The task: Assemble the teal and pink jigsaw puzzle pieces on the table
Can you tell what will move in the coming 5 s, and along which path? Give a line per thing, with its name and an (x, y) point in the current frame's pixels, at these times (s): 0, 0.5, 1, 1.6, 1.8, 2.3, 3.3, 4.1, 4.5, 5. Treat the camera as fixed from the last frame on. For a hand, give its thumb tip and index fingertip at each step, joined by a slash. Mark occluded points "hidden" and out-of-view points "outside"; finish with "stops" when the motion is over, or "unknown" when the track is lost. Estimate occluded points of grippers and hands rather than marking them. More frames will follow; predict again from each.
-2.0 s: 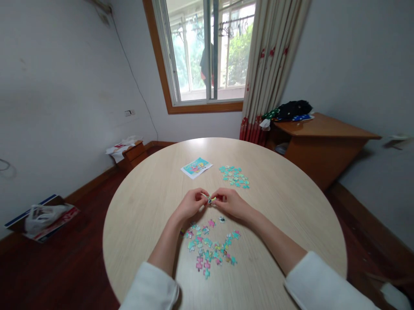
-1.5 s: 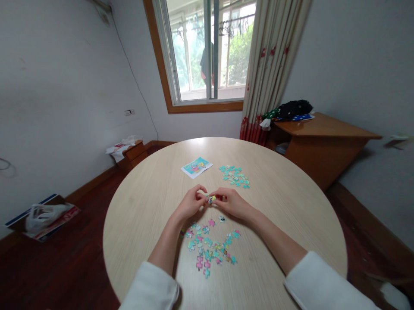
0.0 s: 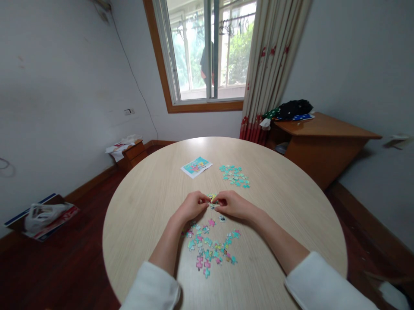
right hand: (217, 208)/(211, 206) (217, 207)/(209, 208) (217, 207)/(209, 208) (219, 203)/(210, 206) (219, 202)/(210, 204) (217, 206)/(212, 209) (220, 205)/(212, 210) (220, 197)/(215, 200) stops

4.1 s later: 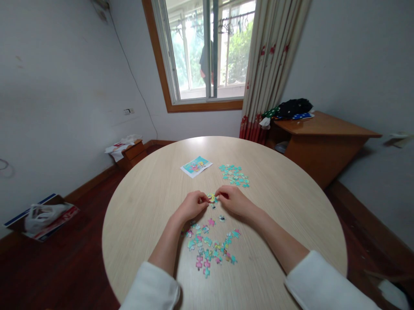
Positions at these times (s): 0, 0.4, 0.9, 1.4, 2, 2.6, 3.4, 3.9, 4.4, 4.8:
left hand: (207, 204)/(210, 203) (207, 205)/(212, 203) (206, 204)/(213, 205) (205, 205)/(214, 207) (208, 204)/(212, 204) (208, 204)/(212, 205) (207, 201)/(210, 203) (202, 199)/(207, 200) (206, 200)/(208, 202) (213, 211)/(212, 213)
right hand: (220, 196)/(214, 200) (220, 198)/(213, 201) (220, 198)/(213, 202) (220, 199)/(213, 202) (221, 203)/(218, 207) (224, 227)/(222, 216) (222, 221)/(223, 215) (220, 217)/(219, 212) stops

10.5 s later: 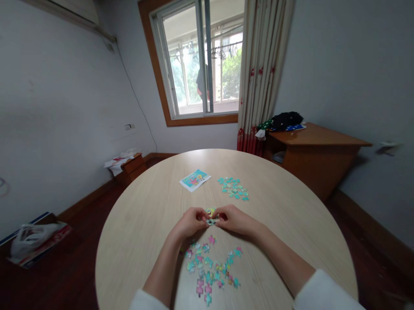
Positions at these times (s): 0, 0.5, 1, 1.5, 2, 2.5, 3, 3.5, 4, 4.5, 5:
left hand: (211, 227)/(210, 222) (213, 225)/(210, 223) (213, 225)/(211, 223) (212, 225)/(211, 224) (213, 225)/(211, 224) (207, 224)/(210, 225) (210, 222)/(207, 223) (203, 212)/(204, 215) (197, 212)/(203, 210) stops

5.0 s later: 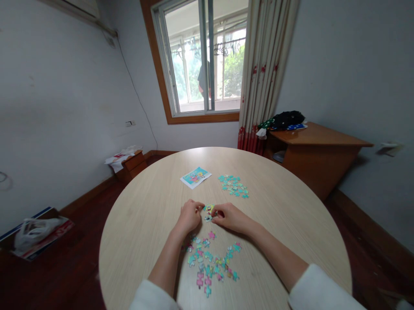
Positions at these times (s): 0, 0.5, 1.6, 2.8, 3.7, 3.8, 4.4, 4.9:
right hand: (214, 220)/(212, 220) (214, 220)/(212, 220) (214, 221)/(210, 223) (213, 244)/(212, 233) (212, 239)/(212, 230) (212, 239)/(212, 231) (213, 238)/(213, 232) (212, 232)/(211, 230)

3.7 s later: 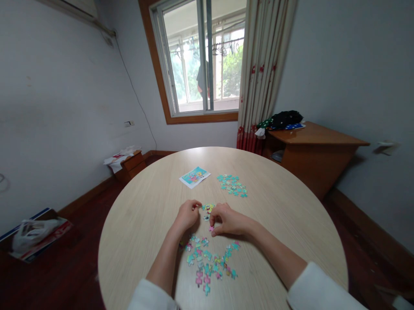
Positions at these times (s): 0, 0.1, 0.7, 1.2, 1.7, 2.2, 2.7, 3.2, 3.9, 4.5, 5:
pink puzzle piece: (212, 229) (211, 229) (211, 229) (210, 227) (210, 212) (210, 210) (210, 209) (206, 208) stops
left hand: (196, 207)/(201, 205) (196, 207)/(202, 205) (196, 207)/(202, 205) (196, 207)/(202, 206) (196, 202)/(201, 201) (211, 209)/(212, 208) (211, 209)/(211, 206) (206, 208)/(207, 207) (203, 209)/(206, 209) stops
right hand: (211, 237)/(211, 229) (211, 238)/(211, 230) (212, 237)/(212, 231) (211, 231)/(210, 229) (210, 212)/(210, 213) (210, 209)/(210, 211) stops

